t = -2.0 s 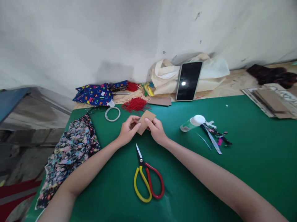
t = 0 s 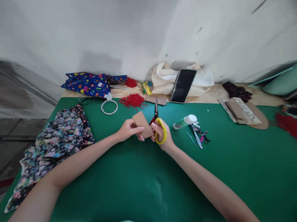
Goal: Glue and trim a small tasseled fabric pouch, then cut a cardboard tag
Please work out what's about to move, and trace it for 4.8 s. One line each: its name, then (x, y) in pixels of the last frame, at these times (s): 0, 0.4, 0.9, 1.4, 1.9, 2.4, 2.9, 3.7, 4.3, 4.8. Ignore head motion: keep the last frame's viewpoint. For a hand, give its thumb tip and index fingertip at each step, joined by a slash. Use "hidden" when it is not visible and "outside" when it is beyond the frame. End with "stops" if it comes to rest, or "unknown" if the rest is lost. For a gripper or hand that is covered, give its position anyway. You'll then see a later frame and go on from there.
small brown cardboard piece: (143, 125) (143, 129) (143, 131) (142, 132) (143, 133) (144, 134) (143, 133) (143, 133) (142, 132) (143, 136)
scissors with yellow and red handles: (157, 121) (154, 129) (152, 134) (151, 136) (152, 137) (152, 136) (153, 136) (153, 136) stops
left hand: (146, 129)/(144, 128) (143, 122)/(143, 129) (140, 122)/(142, 128) (141, 122)/(142, 127) (143, 123)/(143, 128) (143, 123)/(144, 129) (144, 123)/(144, 129) (144, 122)/(143, 127) (143, 124)/(141, 126) (145, 126)/(143, 129)
right hand: (151, 123)/(155, 126) (146, 135)/(152, 131) (148, 137)/(152, 137) (148, 139)/(151, 140) (148, 139)/(148, 141) (147, 136)/(148, 141) (147, 134)/(148, 140) (147, 133)/(144, 140) (148, 139)/(150, 143) (148, 140)/(149, 143)

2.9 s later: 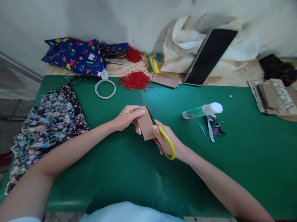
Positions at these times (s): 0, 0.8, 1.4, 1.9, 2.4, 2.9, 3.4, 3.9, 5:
small brown cardboard piece: (146, 123) (146, 123) (144, 122) (146, 126) (146, 126) (147, 125) (150, 127) (154, 119) (140, 120)
scissors with yellow and red handles: (158, 128) (158, 128) (157, 131) (157, 132) (158, 132) (163, 124) (166, 121) (177, 118) (170, 128)
left hand: (148, 111)/(147, 117) (147, 110)/(146, 115) (147, 112)/(143, 114) (149, 116)/(145, 118) (150, 116)/(146, 119) (149, 115)/(144, 117) (152, 122)/(148, 122) (147, 126)/(155, 123) (149, 113)/(149, 117)
right hand: (151, 125)/(151, 131) (151, 124)/(146, 131) (151, 133)/(153, 135) (152, 135)/(152, 135) (151, 132)/(152, 136) (161, 123)/(158, 129) (150, 127)/(162, 124) (156, 122)/(171, 118) (155, 131)/(171, 127)

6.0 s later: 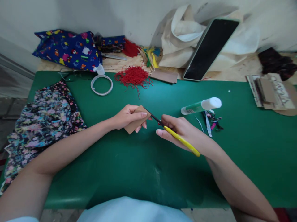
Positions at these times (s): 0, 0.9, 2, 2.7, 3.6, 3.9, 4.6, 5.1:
small brown cardboard piece: (138, 120) (137, 120) (138, 125) (138, 125) (143, 127) (144, 127) (144, 108) (133, 111)
scissors with yellow and red handles: (167, 129) (167, 128) (163, 129) (163, 129) (157, 127) (160, 124) (170, 122) (164, 124)
left hand: (149, 115)/(148, 119) (150, 114)/(148, 118) (149, 118)/(152, 124) (150, 117)/(150, 125) (151, 132)/(144, 136) (149, 133)/(146, 133) (149, 119)/(147, 124) (146, 115)/(148, 123)
right hand: (153, 132)/(169, 131) (154, 125)/(169, 132) (148, 132)/(161, 131) (151, 127)/(157, 132) (144, 128)/(161, 126) (146, 126)/(161, 122) (149, 122)/(162, 119) (149, 131)/(165, 123)

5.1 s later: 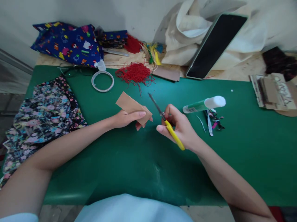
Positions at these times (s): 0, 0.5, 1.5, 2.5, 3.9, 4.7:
small brown cardboard piece: (135, 109) (133, 107) (134, 107) (134, 107) (140, 112) (140, 112)
left hand: (148, 112)/(150, 121) (149, 115)/(151, 120) (150, 117)/(150, 122) (149, 115)/(151, 122) (148, 115)/(149, 119) (148, 113)/(141, 118)
right hand: (151, 128)/(167, 121) (151, 133)/(167, 125) (153, 130)/(166, 123) (153, 127)/(162, 126) (157, 131)/(168, 124) (156, 125)/(165, 127)

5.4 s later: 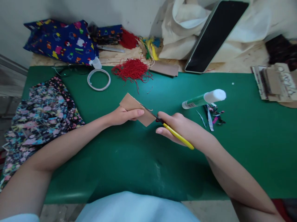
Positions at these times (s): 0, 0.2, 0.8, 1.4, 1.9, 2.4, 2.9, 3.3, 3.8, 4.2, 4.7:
small brown cardboard piece: (138, 110) (137, 109) (138, 111) (137, 111) (140, 109) (142, 112) (146, 120) (140, 113) (142, 115) stops
scissors with yellow and red handles: (165, 125) (163, 124) (160, 124) (161, 124) (163, 122) (161, 124) (160, 123) stops
left hand: (146, 111)/(139, 115) (145, 110)/(140, 112) (145, 110)/(143, 112) (143, 110)/(144, 112) (142, 102)/(135, 108) (144, 107)/(140, 110) (149, 114)/(139, 118) (144, 107)/(138, 110) (146, 108)/(140, 114) stops
right hand: (150, 127)/(157, 124) (151, 124)/(157, 125) (151, 128)/(153, 128) (151, 121)/(157, 130) (152, 122)/(157, 126) (155, 123)/(155, 128) (156, 119)/(150, 128) (157, 119)/(156, 126) (153, 125)/(153, 127) (151, 125)/(147, 127) (158, 115)/(150, 125)

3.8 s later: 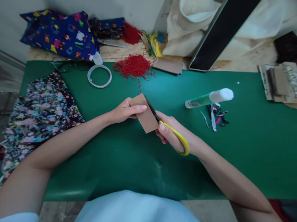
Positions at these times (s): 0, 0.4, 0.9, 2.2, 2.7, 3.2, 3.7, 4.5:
small brown cardboard piece: (144, 113) (144, 113) (144, 115) (141, 108) (135, 99) (135, 99) stops
scissors with yellow and red handles: (162, 123) (162, 123) (162, 122) (175, 115) (171, 112) (165, 121) stops
left hand: (149, 107)/(142, 112) (150, 107)/(143, 112) (149, 108)/(142, 113) (152, 115)/(152, 114) (149, 106)/(153, 108) (151, 108)/(150, 113) (148, 106)/(149, 111) (148, 104)/(150, 109)
right hand: (156, 125)/(155, 127) (155, 125)/(150, 126) (162, 115)/(152, 124) (155, 118)/(165, 115) (156, 118)/(173, 115) (149, 128)/(165, 121) (149, 128)/(164, 122) (150, 124)/(162, 124)

